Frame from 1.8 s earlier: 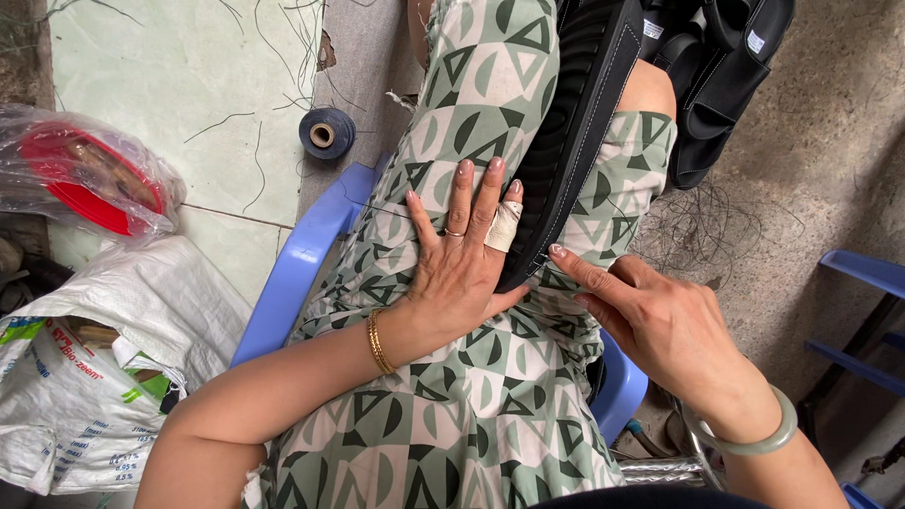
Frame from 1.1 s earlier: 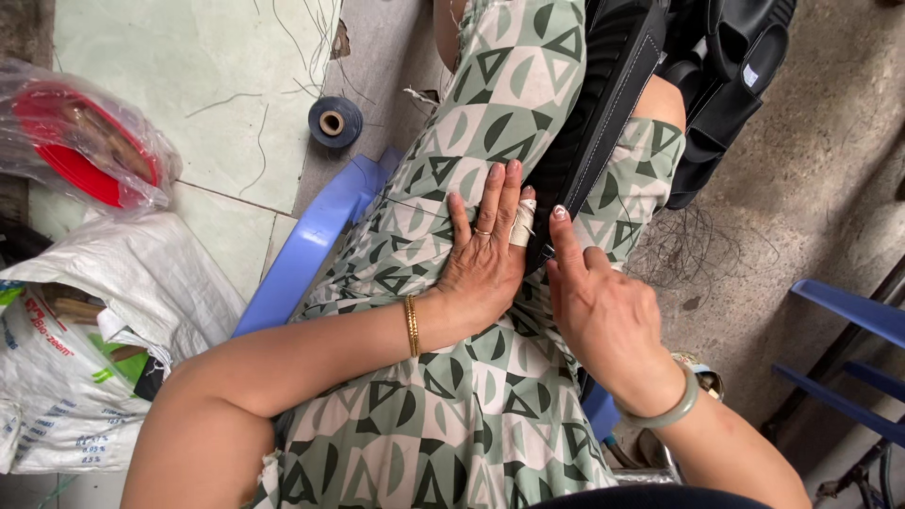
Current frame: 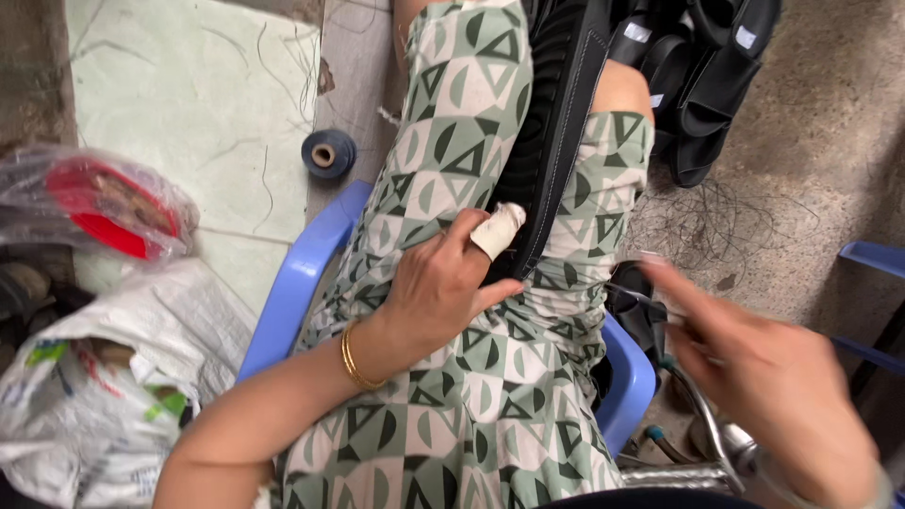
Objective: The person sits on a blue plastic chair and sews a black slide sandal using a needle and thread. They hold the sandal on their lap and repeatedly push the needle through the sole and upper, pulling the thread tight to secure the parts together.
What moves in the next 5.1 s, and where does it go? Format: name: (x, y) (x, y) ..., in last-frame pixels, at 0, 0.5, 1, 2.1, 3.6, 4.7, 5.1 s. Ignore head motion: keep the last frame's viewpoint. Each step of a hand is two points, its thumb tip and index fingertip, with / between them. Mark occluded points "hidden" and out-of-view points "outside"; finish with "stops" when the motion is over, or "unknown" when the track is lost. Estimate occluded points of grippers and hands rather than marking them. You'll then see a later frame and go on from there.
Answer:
black slide sandal: (554, 134) (552, 143) (552, 143) (561, 134) (557, 129) (564, 134) (529, 212)
wooden-handled sewing awl needle: (662, 310) (604, 279) (867, 253) (572, 257) (551, 259) hidden hidden
thin sewing thread: (566, 283) (495, 245) (490, 234) hidden hidden (556, 253) hidden
left hand: (519, 290)/(468, 269) (457, 245)/(441, 239) (343, 143)/(362, 155) (536, 304)/(511, 178) (499, 270)/(491, 262) (537, 277)/(509, 180) (487, 325)/(475, 249)
right hand: (668, 333)/(651, 257) (568, 281)/(567, 275) (768, 231)/(762, 198) (589, 282)/(557, 236) (551, 269)/(544, 224) (591, 252)/(567, 246) (812, 386)/(785, 342)

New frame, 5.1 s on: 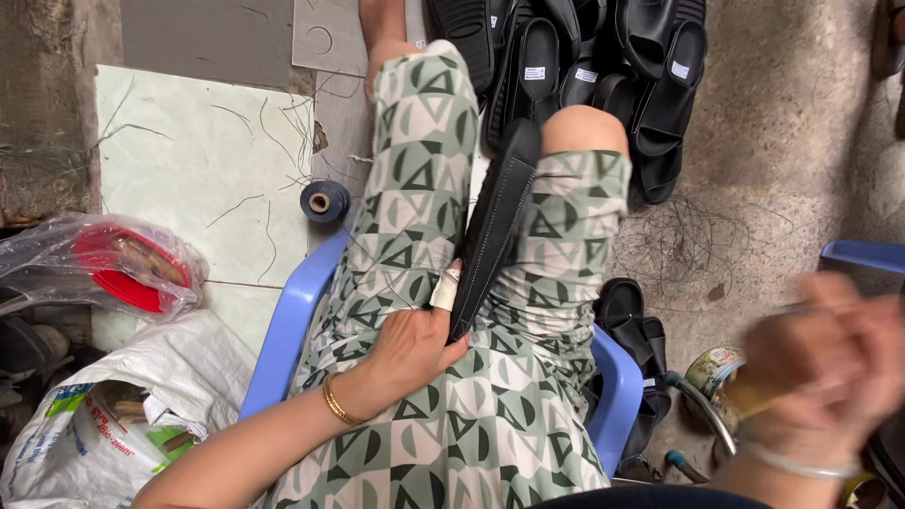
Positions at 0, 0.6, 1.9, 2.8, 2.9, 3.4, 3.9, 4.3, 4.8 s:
black slide sandal: (495, 226) (481, 205) (501, 199) stops
wooden-handled sewing awl needle: hidden hidden (544, 313) (508, 303) (507, 303) (504, 302) (622, 334) (560, 315) (553, 322)
left hand: (470, 332)/(451, 264) (441, 146)/(453, 139) (475, 335)/(488, 217) (440, 330)/(430, 324) (441, 295)/(413, 288) (455, 305)/(440, 305) (433, 287)/(445, 264) (380, 259)/(368, 257) (374, 244)/(368, 246)
right hand: (743, 334)/(716, 301) (528, 313)/(548, 311) (559, 322)/(507, 275) (509, 310)/(499, 275) (509, 310)/(498, 275) (507, 311)/(495, 276) (621, 359)/(607, 326) (531, 318)/(532, 307) (512, 325)/(510, 326)

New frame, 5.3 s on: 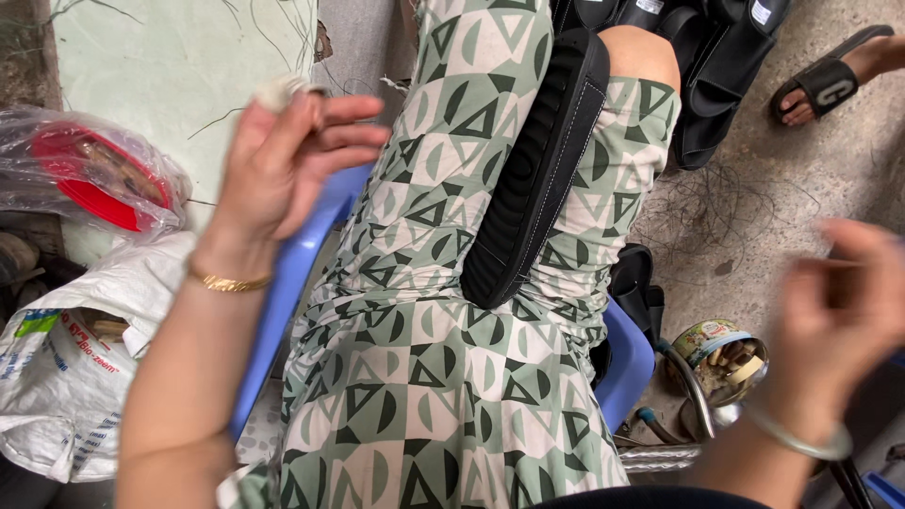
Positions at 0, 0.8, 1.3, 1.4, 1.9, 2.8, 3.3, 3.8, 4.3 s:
black slide sandal: (539, 170) (539, 170) (559, 162) (562, 159) (557, 159) (541, 167) stops
wooden-handled sewing awl needle: (843, 283) (661, 291) (574, 294) (596, 294) (546, 279) (586, 289) (612, 295) (616, 311) (620, 329)
thin sewing thread: (489, 250) (481, 243) (382, 199) (382, 199) (382, 199) (491, 264) (492, 252) (493, 249) (487, 241)
left hand: (317, 97)/(326, 124) (276, 86)/(256, 62) (505, 315)/(540, 186) (507, 317)/(542, 188) (505, 309)/(540, 188) (459, 273)/(463, 228) (385, 210)/(376, 203) (243, 85)/(267, 101) outside/(266, 9)
right hand: (726, 259)/(744, 225) (655, 306)/(665, 262) (567, 306)/(543, 261) (582, 311)/(548, 258) (536, 288)/(548, 262) (621, 314)/(595, 264) (569, 290)/(570, 278) unknown

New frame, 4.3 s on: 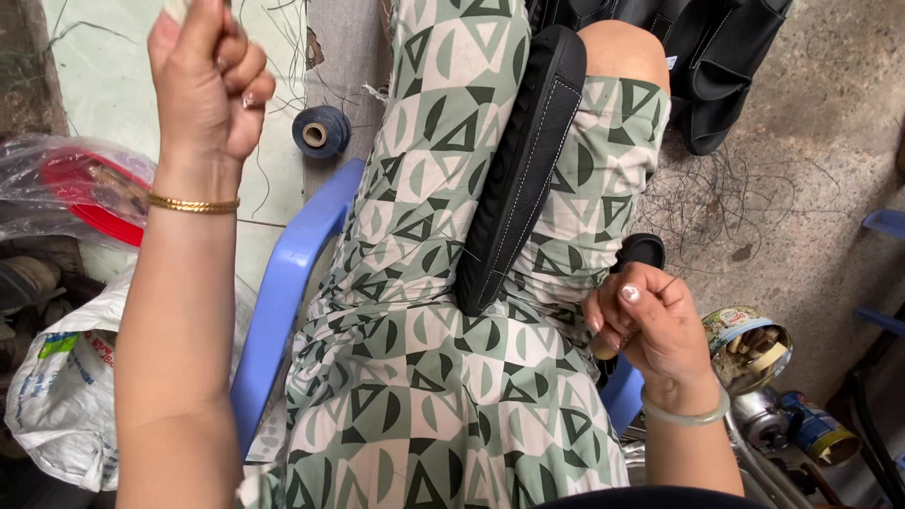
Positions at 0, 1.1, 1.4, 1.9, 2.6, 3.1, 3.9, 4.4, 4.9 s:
black slide sandal: (523, 170) (543, 159) (535, 166) (535, 171) (525, 183) (525, 183) (525, 183) (508, 190) (507, 194)
wooden-handled sewing awl needle: (605, 344) (566, 284) (540, 279) (532, 279) (604, 297) (687, 292) (855, 281) (513, 309) (532, 304)
thin sewing thread: (471, 254) (354, 224) (354, 224) (483, 262) (484, 257) (479, 255) (486, 258) (512, 268) (540, 278)
left hand: outside/(231, 36) (503, 313)/(525, 188) (488, 297)/(500, 204) (470, 281)/(461, 275) (368, 216)/(357, 210) (238, 130)/(252, 135) (224, 75)/(192, 57) (484, 313)/(445, 295) (489, 314)/(450, 310)
right hand: (622, 287)/(629, 318) (578, 298)/(533, 258) (527, 297)/(544, 261) (538, 290)/(523, 243) (561, 300)/(570, 284) unknown

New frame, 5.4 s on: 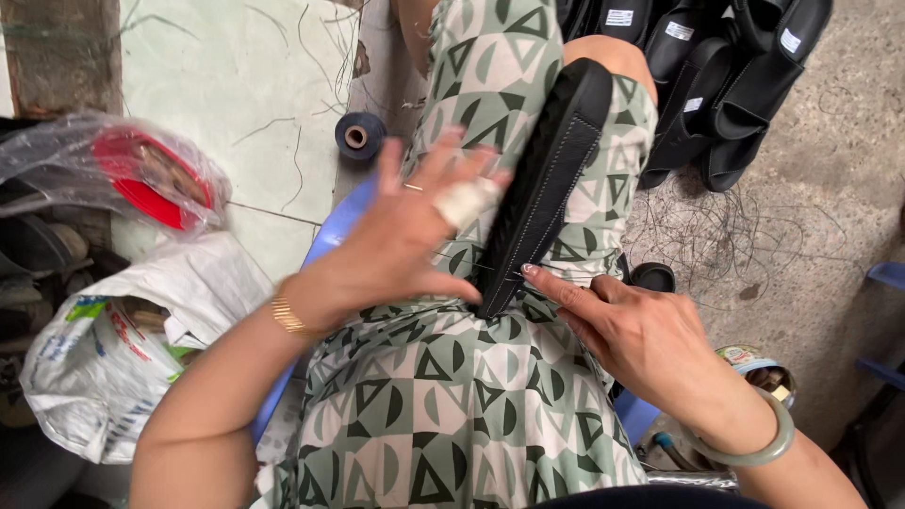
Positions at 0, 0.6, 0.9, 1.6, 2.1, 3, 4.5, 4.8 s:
black slide sandal: (544, 187) (557, 180) (561, 176) (567, 183) (578, 182) (570, 181) (576, 174) (572, 174)
wooden-handled sewing awl needle: (583, 291) (581, 292) (575, 286) (556, 283) (687, 331) (879, 275) (604, 288) (590, 287)
thin sewing thread: (485, 267) (485, 267) (495, 267) (519, 267) (600, 282) (511, 257) hidden hidden
left hand: (468, 288)/(490, 166) (500, 320)/(542, 179) (511, 314)/(552, 178) (496, 311)/(497, 313) (540, 308)/(499, 284) (395, 140)/(418, 143) (532, 316)/(560, 174) (520, 316)/(565, 179)
right hand: (573, 313)/(537, 264) (573, 315)/(540, 268) (567, 302)/(545, 266) (561, 295)/(557, 249) (662, 349)/(643, 282) (819, 249)/(840, 237) (589, 305)/(563, 264) (622, 296)/(557, 264)

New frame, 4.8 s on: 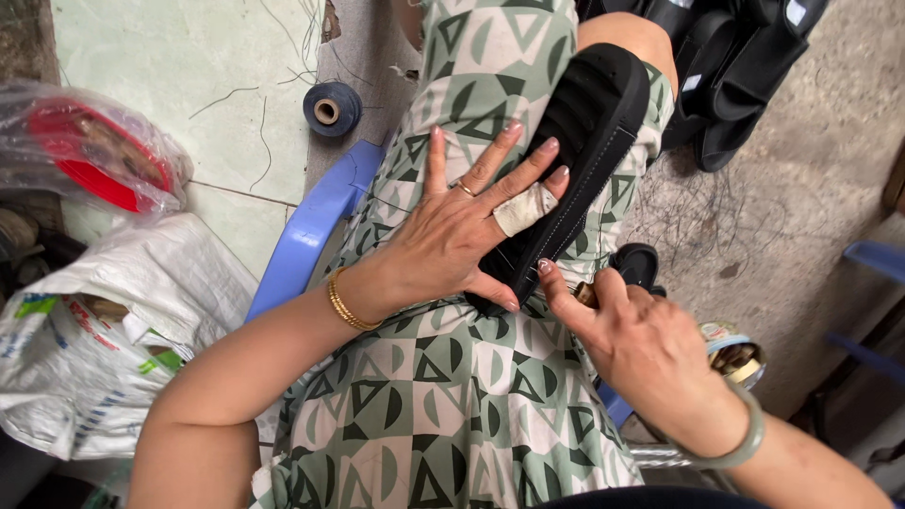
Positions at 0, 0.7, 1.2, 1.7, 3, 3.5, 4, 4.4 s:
wooden-handled sewing awl needle: (584, 293) (548, 282) (548, 275) (673, 331) (577, 316) (645, 300) (738, 278) (619, 287)
thin sewing thread: hidden (513, 272) (516, 262) (581, 291) (498, 261) (516, 238) (514, 231) (507, 246)
left hand: (509, 319)/(564, 181) (477, 378)/(489, 357) (491, 291)/(508, 276) (530, 311)/(485, 275) (403, 231)/(385, 240) (516, 76)/(544, 103) outside (502, 278)/(532, 143)
right hand: (616, 302)/(550, 268) (552, 297)/(554, 250) (545, 291)/(553, 239) (651, 344)/(626, 268) (573, 298)/(574, 301) (592, 295)/(598, 283) (713, 279)/(728, 268) (599, 305)/(569, 258)

